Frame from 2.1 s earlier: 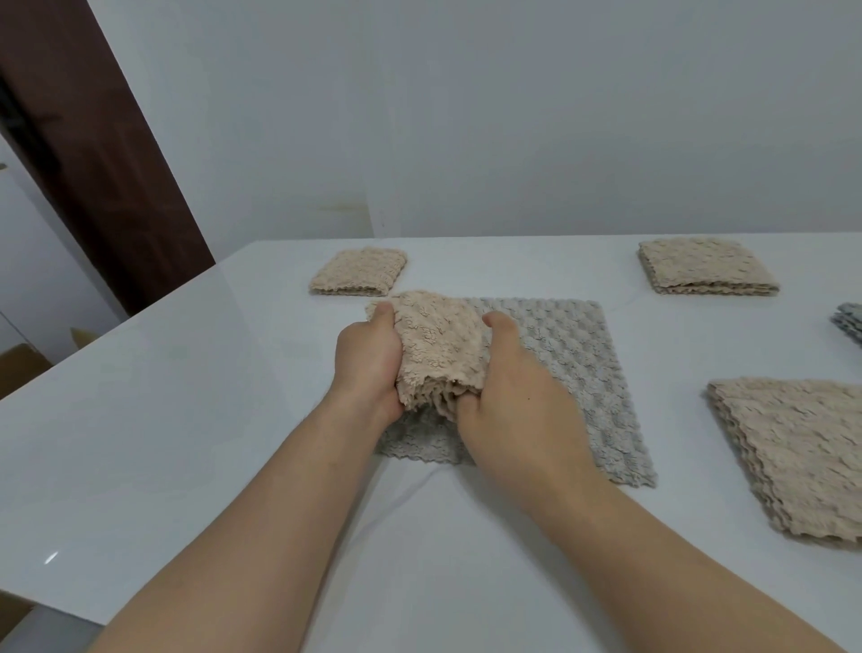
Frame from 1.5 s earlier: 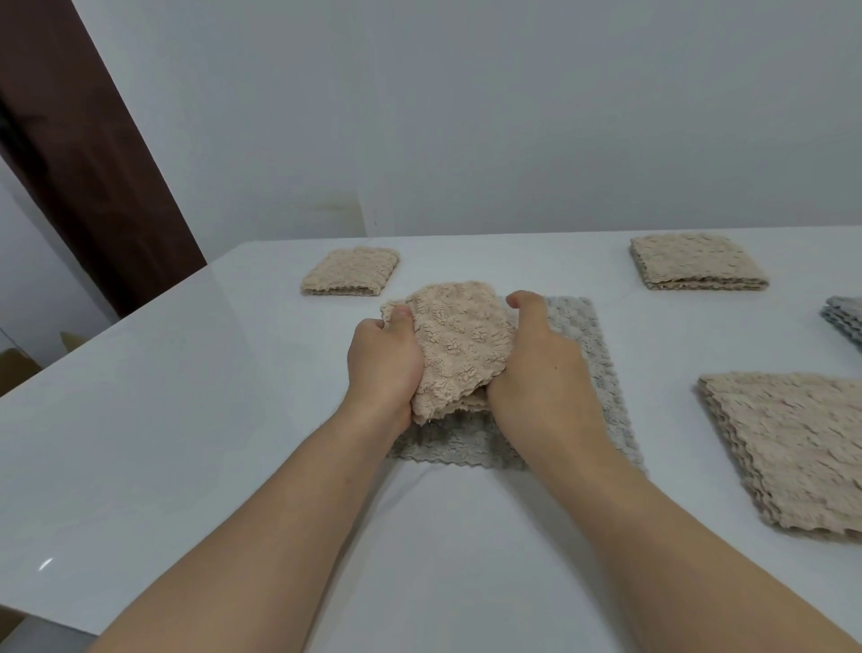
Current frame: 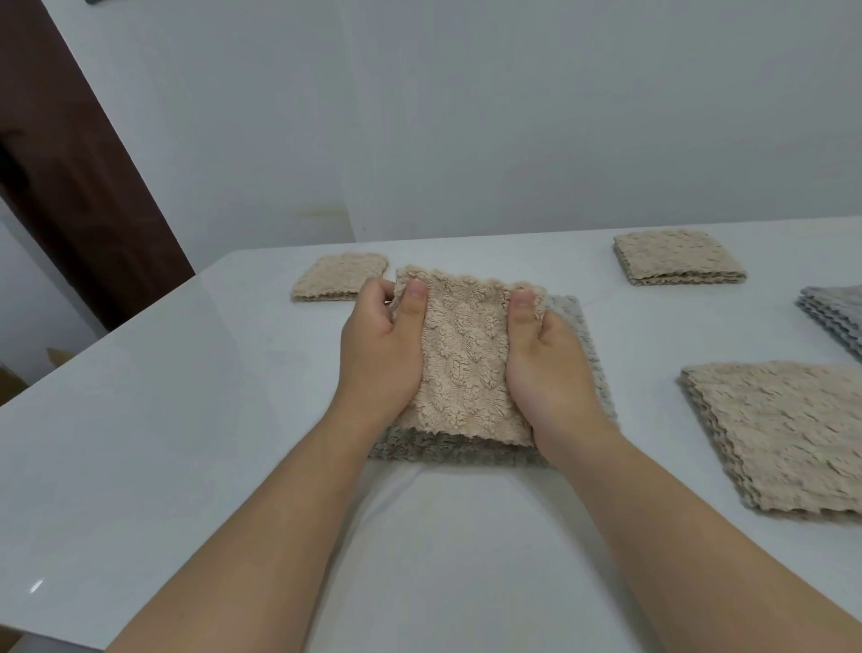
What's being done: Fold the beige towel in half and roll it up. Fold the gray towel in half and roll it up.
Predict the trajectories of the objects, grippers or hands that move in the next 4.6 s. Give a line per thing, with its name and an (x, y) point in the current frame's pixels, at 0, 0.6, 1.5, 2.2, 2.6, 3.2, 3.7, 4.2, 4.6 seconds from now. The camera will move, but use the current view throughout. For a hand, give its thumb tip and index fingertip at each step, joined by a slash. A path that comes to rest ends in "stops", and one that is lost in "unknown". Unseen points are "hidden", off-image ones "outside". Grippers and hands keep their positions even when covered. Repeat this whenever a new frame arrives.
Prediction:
beige towel: (466, 359) (475, 361) (472, 378) (423, 352) (296, 375) (222, 394) stops
left hand: (417, 279)/(410, 308) (421, 289)/(414, 315) (415, 293)/(429, 331) (382, 285)/(378, 306) (277, 317)/(270, 334) (230, 333)/(222, 350) (233, 374)/(245, 346) (241, 330)/(260, 299) (388, 328)/(402, 306)
right hand: (519, 281)/(501, 323) (539, 287)/(531, 332) (537, 299)/(524, 335) (484, 290)/(493, 309) (365, 344)/(379, 327) (295, 369)/(311, 338) (244, 385)/(276, 352) (294, 330)/(316, 315) (505, 293)/(527, 334)

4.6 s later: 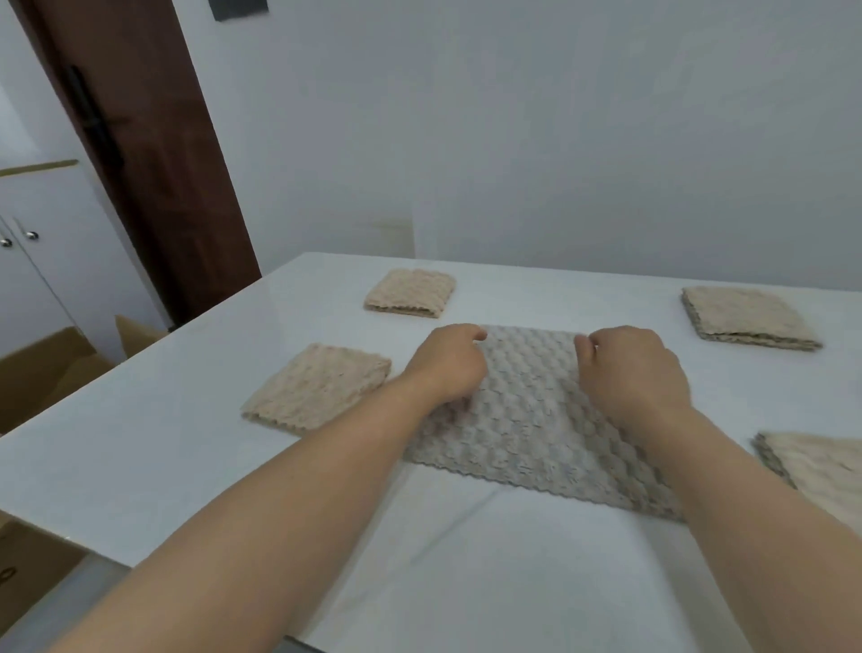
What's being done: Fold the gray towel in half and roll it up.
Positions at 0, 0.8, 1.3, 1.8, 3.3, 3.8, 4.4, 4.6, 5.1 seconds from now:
gray towel: (541, 407) (545, 408) (549, 423) (559, 439) (552, 437) stops
left hand: (471, 350)/(482, 330) (471, 334)/(487, 315) (441, 371)/(459, 372) (401, 443)/(427, 442) (452, 408)/(471, 391) (540, 405)/(529, 377) (487, 388)/(447, 368) (455, 375)/(445, 393) (467, 367)/(447, 372)
right hand: (590, 334)/(607, 376) (636, 354)/(624, 344) (673, 386)/(650, 378) (701, 490)/(675, 482) (666, 443)/(646, 424) (569, 417)/(568, 388) (627, 418)/(655, 404) (665, 425)/(663, 435) (651, 413)/(662, 425)

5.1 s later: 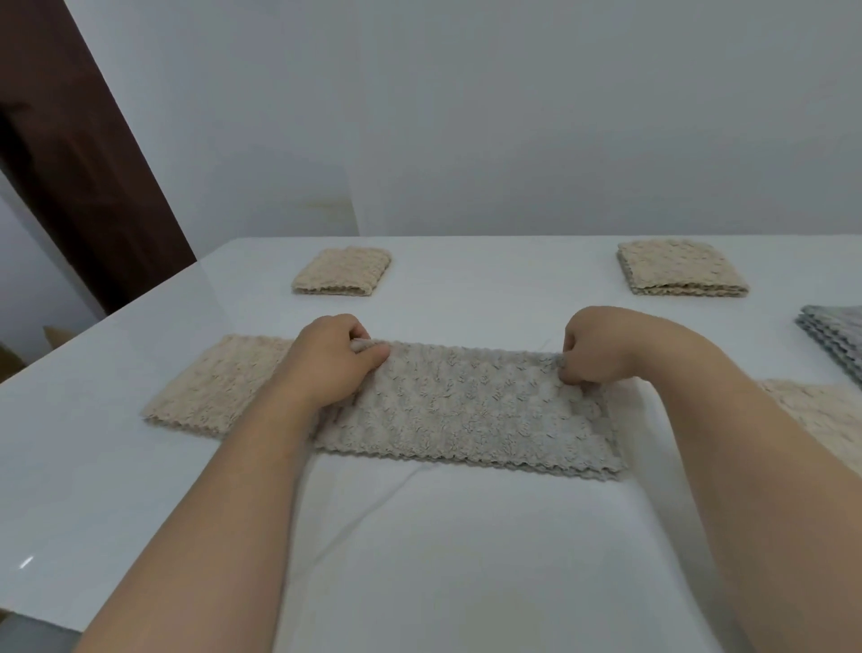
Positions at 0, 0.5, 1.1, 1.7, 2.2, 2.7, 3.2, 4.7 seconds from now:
gray towel: (469, 404) (464, 385) (425, 358) (422, 363) (419, 345) (424, 355) (428, 349) (477, 319)
left hand: (388, 344)/(366, 352) (372, 302)/(356, 293) (386, 280)/(369, 280) (399, 276)/(381, 280) (377, 280)/(358, 279) (362, 286)/(339, 279) (364, 300)/(381, 293) (445, 274)/(444, 292)
right hand: (574, 374)/(584, 384) (538, 319)/(526, 300) (447, 296)/(440, 304) (419, 294)/(430, 275) (451, 325)/(496, 330) (459, 284)/(473, 290) (458, 274)/(465, 234) (504, 353)/(529, 329)

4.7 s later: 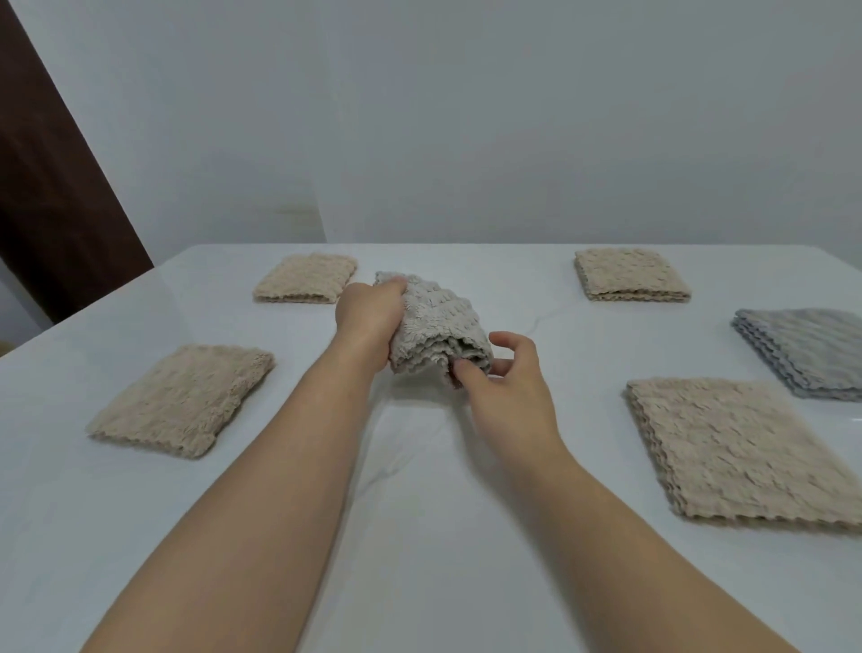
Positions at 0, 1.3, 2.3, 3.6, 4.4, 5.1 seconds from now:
gray towel: (436, 327) (480, 336) (494, 364) (247, 297) (151, 322) (163, 322)
left hand: (406, 283)/(406, 300) (444, 267)/(441, 298) (441, 289)/(442, 322) (211, 242)/(215, 256) (128, 312)/(142, 302) (146, 303)/(156, 288)
right hand: (462, 360)/(487, 336) (534, 298)/(518, 343) (565, 306)/(551, 330) (285, 294)/(303, 270) (167, 320)/(182, 324) (131, 335)/(190, 292)

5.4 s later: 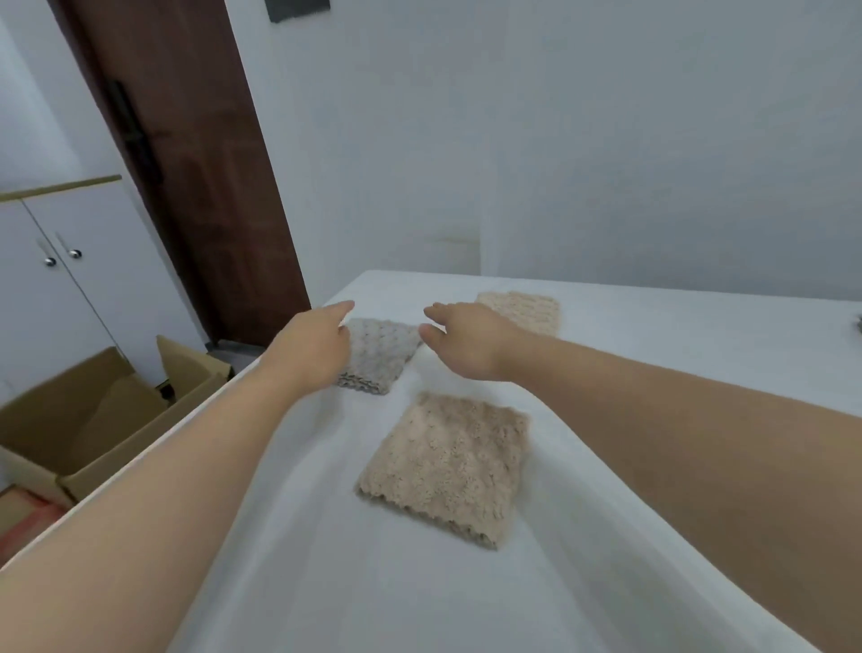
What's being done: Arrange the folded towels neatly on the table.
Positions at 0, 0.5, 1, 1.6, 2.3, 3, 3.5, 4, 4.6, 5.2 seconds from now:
left hand: (339, 324)/(346, 299) (758, 536)/(783, 511) outside outside outside outside outside outside outside outside
right hand: (426, 322)/(432, 312) outside/(825, 449) outside outside outside outside outside outside outside outside

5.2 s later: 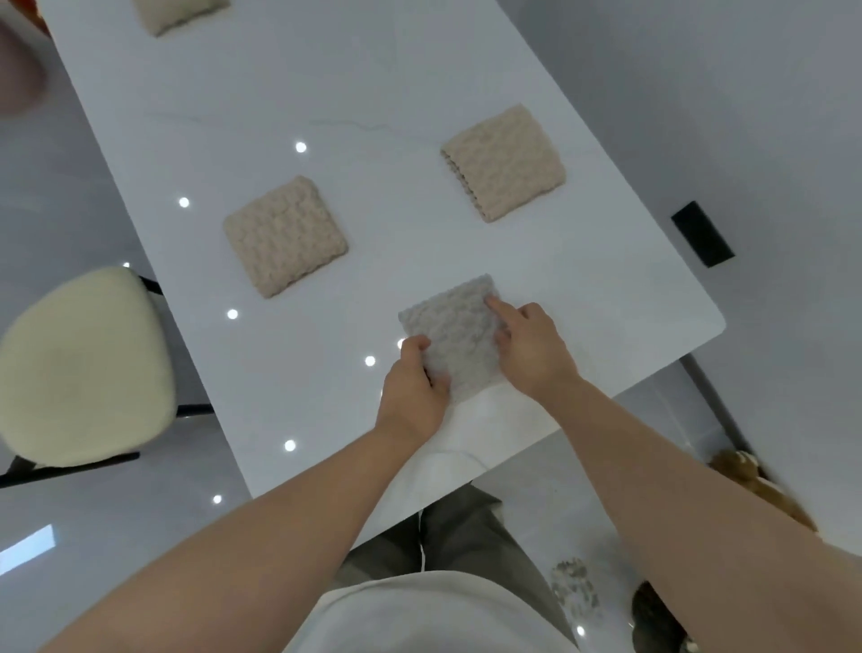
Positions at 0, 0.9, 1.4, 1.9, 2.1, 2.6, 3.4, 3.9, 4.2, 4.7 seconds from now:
beige towel: (504, 163) (504, 163) (504, 163) (506, 164) (501, 174) (495, 125) (473, 131) stops
left hand: (441, 371)/(424, 342) (425, 347)/(391, 316) (432, 283)/(409, 250) (445, 141)/(453, 131) (456, 148)/(451, 148) (442, 103)/(429, 95) (477, 137)/(442, 114) (453, 144)/(421, 120) (441, 142)/(409, 120) (341, 304)/(336, 286)
right hand: (503, 330)/(491, 297) (494, 319)/(496, 285) (536, 280)/(541, 249) (534, 109)/(532, 90) (520, 126)/(506, 107) (507, 78)/(507, 43) (502, 110)/(495, 84) (476, 119)/(472, 93) (479, 108)/(476, 79) (435, 243)/(424, 222)

